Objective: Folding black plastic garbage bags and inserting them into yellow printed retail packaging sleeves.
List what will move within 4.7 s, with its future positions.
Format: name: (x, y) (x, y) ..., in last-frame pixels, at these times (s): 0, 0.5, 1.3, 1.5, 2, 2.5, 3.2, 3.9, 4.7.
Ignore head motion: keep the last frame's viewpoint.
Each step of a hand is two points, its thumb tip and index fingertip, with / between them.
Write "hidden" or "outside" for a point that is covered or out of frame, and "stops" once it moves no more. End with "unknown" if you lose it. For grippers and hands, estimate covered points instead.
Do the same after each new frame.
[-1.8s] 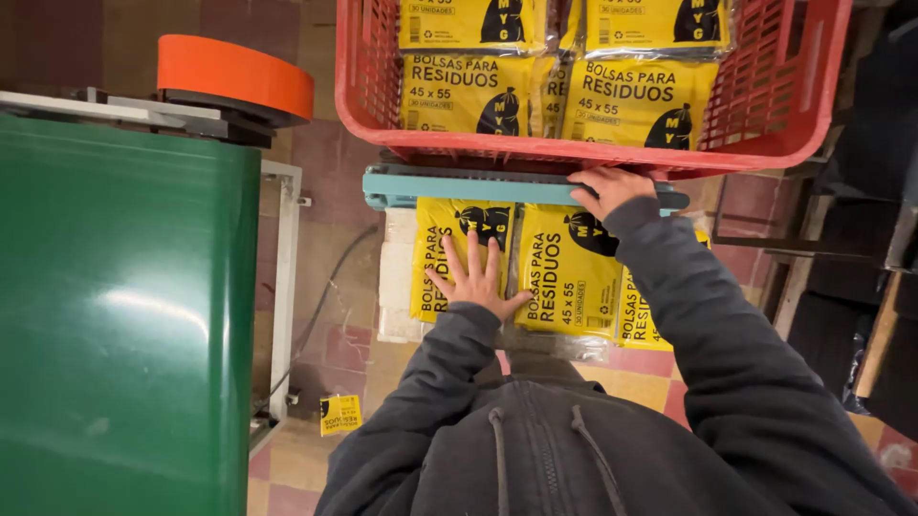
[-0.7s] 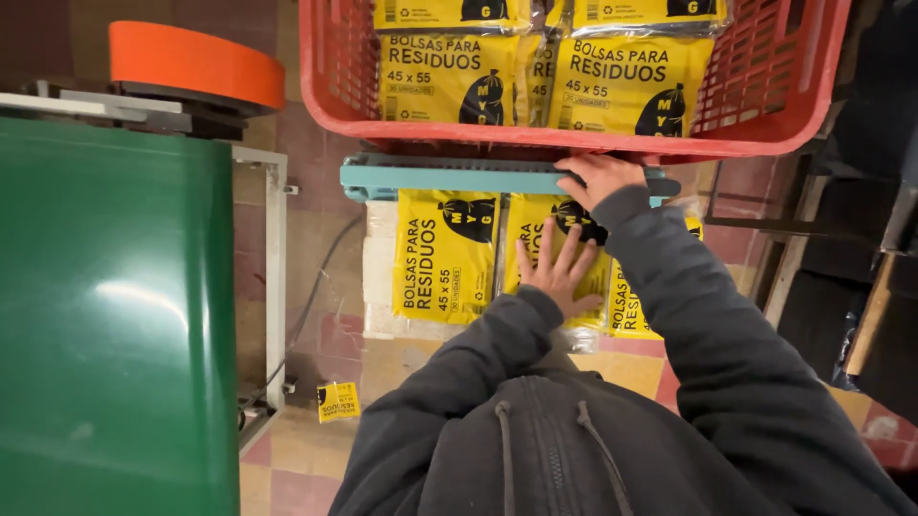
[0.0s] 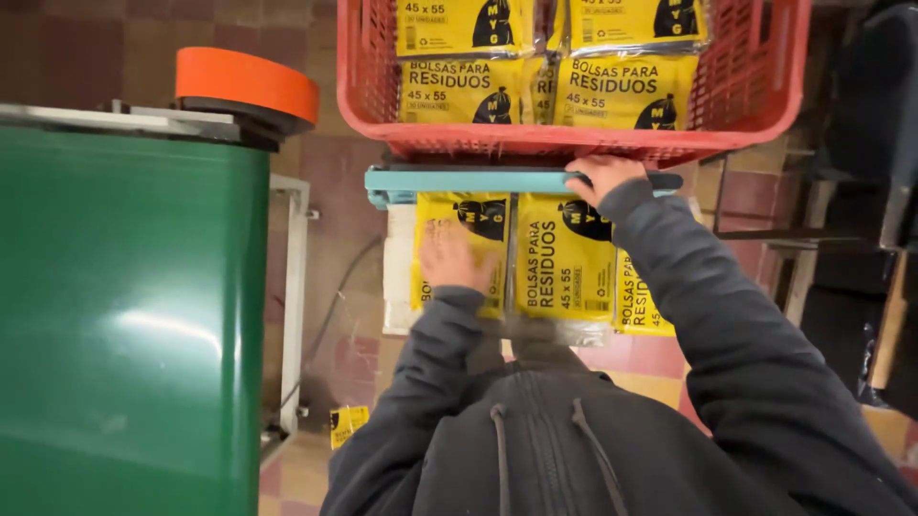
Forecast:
yellow pack of garbage bags: (460, 252) (475, 258) (456, 296) (453, 293) (593, 65) hidden hidden hidden hidden
yellow pack of garbage bags: (565, 258) (568, 257) (480, 300) (463, 282) (596, 42) (550, 81) hidden hidden hidden
black garbage bag bundle: hidden hidden hidden hidden hidden outside outside outside (7, 359)
left hand: (495, 261)/(464, 225) (460, 248)/(446, 239) (458, 285)/(443, 251) (446, 295)/(433, 255) (343, 353)/(307, 338) (269, 484)/(292, 487) outside (157, 411)/(146, 412) (69, 401)/(74, 400)
right hand: (567, 182)/(571, 169) (586, 253)/(624, 240) (501, 298)/(546, 240) (490, 304)/(490, 233) (629, 42)/(627, 2) (461, 126)/(448, 137) (177, 268)/(166, 235) (80, 278)/(49, 247) (20, 266)/outside

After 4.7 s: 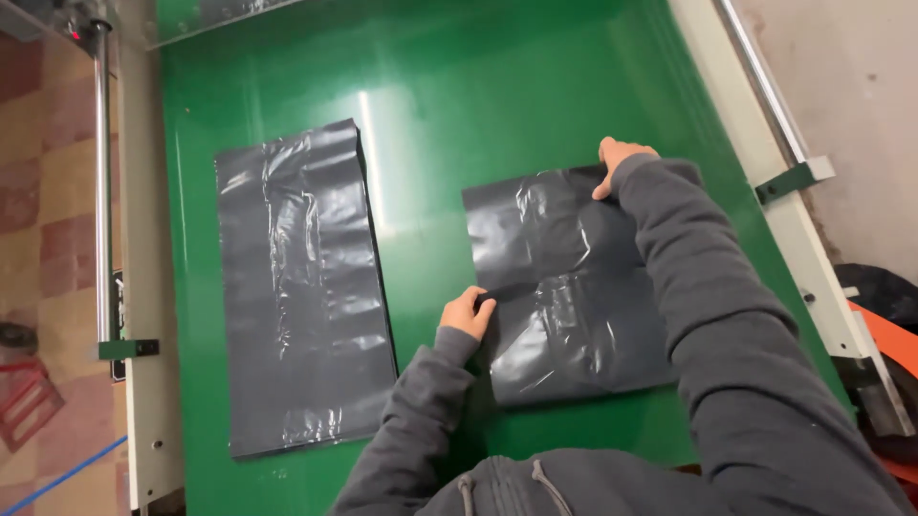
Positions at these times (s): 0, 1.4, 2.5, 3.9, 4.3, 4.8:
black garbage bag bundle: (571, 287) (581, 374) (597, 375) stops
black garbage bag bundle: (303, 290) (303, 290) (265, 321) (313, 334) (334, 331) (320, 391)
left hand: (493, 302)/(485, 295) (525, 410)/(517, 401) (353, 456)/(334, 407) (258, 344)/(257, 336) (255, 364)/(252, 357) (265, 355)/(265, 354)
right hand: (595, 195)/(607, 156) (561, 428)/(563, 365) (434, 356)/(447, 351) (401, 260)/(416, 262) (353, 255)/(359, 223) (346, 422)/(325, 416)

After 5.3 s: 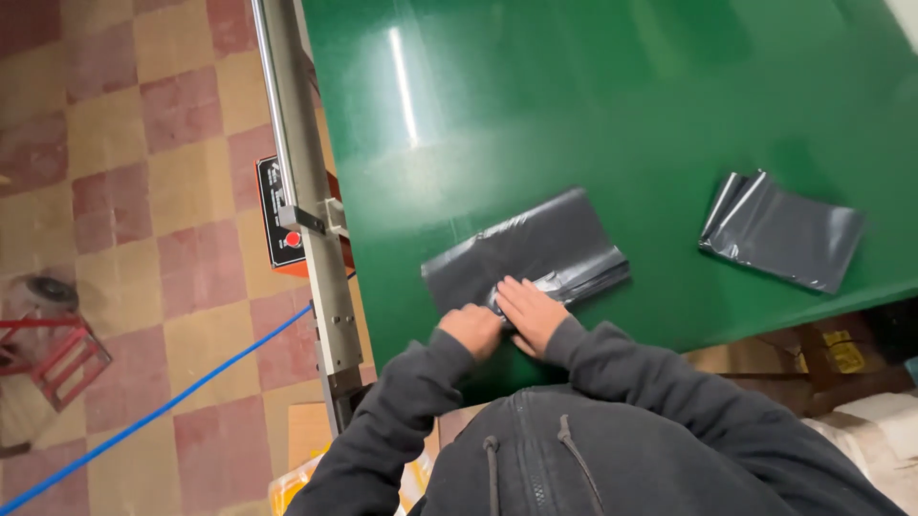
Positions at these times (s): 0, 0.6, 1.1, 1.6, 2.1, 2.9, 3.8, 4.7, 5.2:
black garbage bag bundle: (526, 262) (579, 267) (551, 291) (570, 273) (585, 303) (601, 320) (559, 340) hidden hidden
yellow printed packaging sleeve: (326, 491) (326, 491) (326, 491) (327, 514) (360, 469) (482, 269) (488, 269) (456, 258) (485, 291)
left hand: (489, 327)/(484, 321) (540, 243)/(511, 242) (504, 390)/(494, 386) (383, 482)/(375, 488) (403, 439)/(402, 434) (546, 280)/(536, 273) (488, 336)/(480, 331) (379, 476)/(372, 485) (381, 494)/(379, 493)
right hand: (516, 337)/(498, 295) (616, 294)/(608, 293) (558, 275)/(564, 261) (575, 270)/(585, 259) (599, 284)/(586, 270) (625, 306)/(614, 289) (566, 277)/(573, 283) (570, 228)/(566, 241) unknown

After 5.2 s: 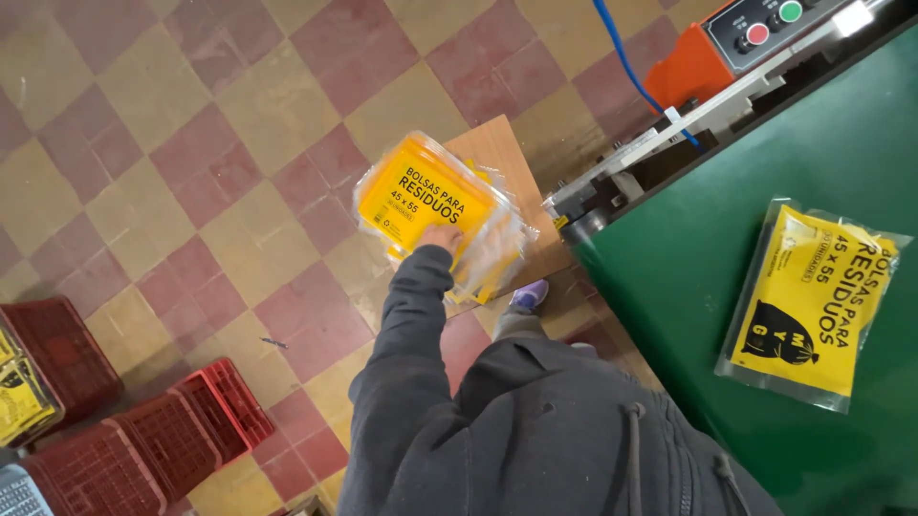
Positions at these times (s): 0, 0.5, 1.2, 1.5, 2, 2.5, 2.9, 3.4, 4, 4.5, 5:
yellow printed packaging sleeve: (813, 301) (813, 301) (813, 301) (813, 301) (813, 301) (813, 301) (813, 301) (813, 301) (813, 301) (773, 294) outside
yellow printed packaging sleeve: (426, 201) (597, 229) outside outside outside outside outside outside (895, 281) (799, 268) outside
left hand: (464, 236)/(461, 232) (626, 253)/(632, 257) (884, 497)/(889, 487) (917, 509)/(917, 500) outside (843, 459)/(838, 442) (838, 477)/(841, 466) outside/(777, 512) (798, 331)/(833, 319) (699, 306)/(711, 295) (861, 340)/(903, 336)

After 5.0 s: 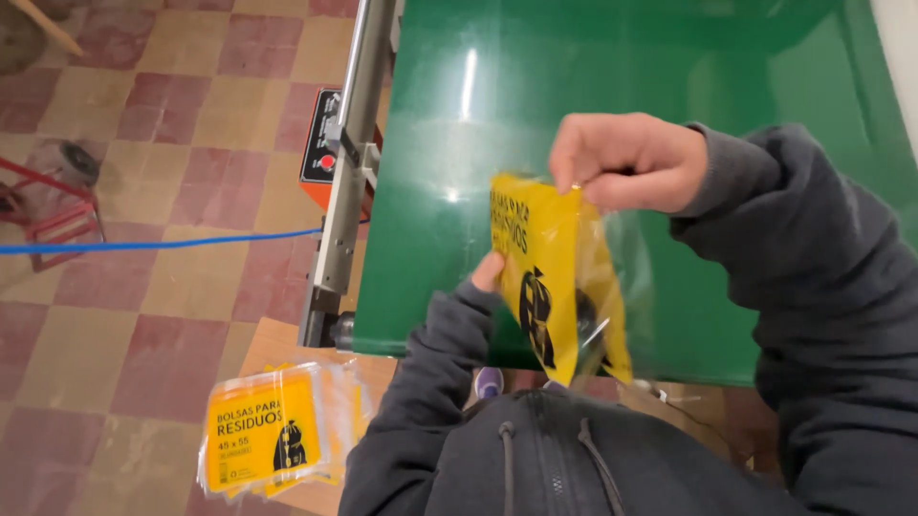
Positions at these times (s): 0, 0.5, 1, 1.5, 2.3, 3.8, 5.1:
yellow printed packaging sleeve: (591, 294) (613, 318) hidden hidden hidden outside outside
yellow printed packaging sleeve: (542, 272) (614, 305) (607, 306) (607, 309) (747, 397) outside outside
left hand: (503, 251)/(531, 225) (569, 292)/(550, 270) (654, 311)/(618, 254) (660, 317)/(627, 255) (740, 402)/(811, 341) outside outside
right hand: (592, 200)/(568, 191) (686, 272)/(676, 265) (682, 285)/(666, 275) (685, 288)/(671, 282) (833, 418)/(822, 394) outside outside

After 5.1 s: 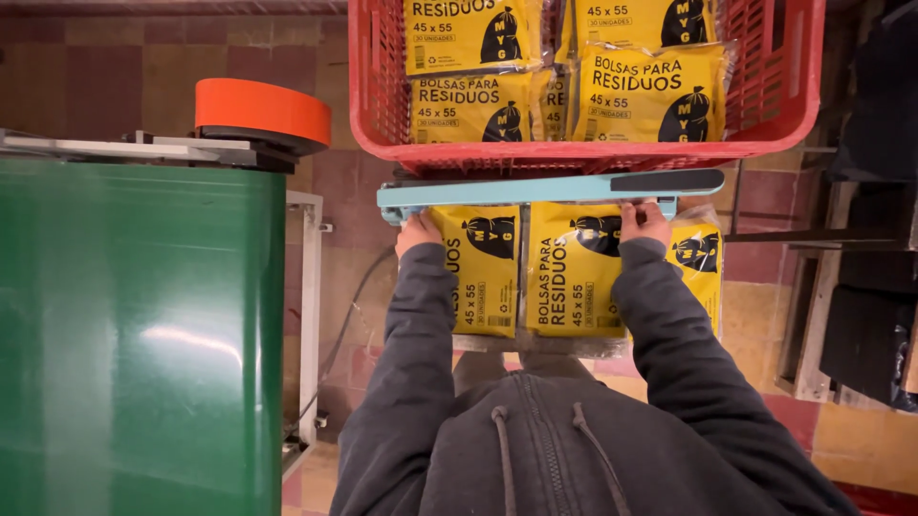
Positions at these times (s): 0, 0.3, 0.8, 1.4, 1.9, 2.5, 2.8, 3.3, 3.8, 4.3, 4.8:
teal heat sealer arm: (551, 188) (551, 188) (546, 181) (541, 184) (532, 186) (513, 168) (512, 167) (514, 173) (518, 185) (522, 189) (539, 176)
yellow printed packaging sleeve: (470, 269) (471, 267) (472, 261) (472, 263) (473, 260) (457, 260) (452, 257) (455, 259) (462, 257) (463, 264) (477, 254)
left hand: (426, 209)/(422, 217) (461, 224)/(434, 223) (561, 269)/(532, 218) (556, 260)/(559, 225) (555, 262)/(555, 227) (520, 300)/(479, 243) (518, 300)/(479, 242) (523, 301)/(487, 242) (523, 296)/(486, 237) (510, 289)/(479, 246) (462, 243)/(427, 227)
right hand: (628, 203)/(634, 207) (647, 208)/(655, 214) (573, 182)/(574, 166) (573, 182)/(567, 170) (566, 185)/(566, 171) (562, 175)/(568, 155) (561, 174)/(567, 154) (561, 175)/(566, 155) (553, 182)/(558, 169) (557, 185)/(563, 171) (609, 218)/(618, 220)

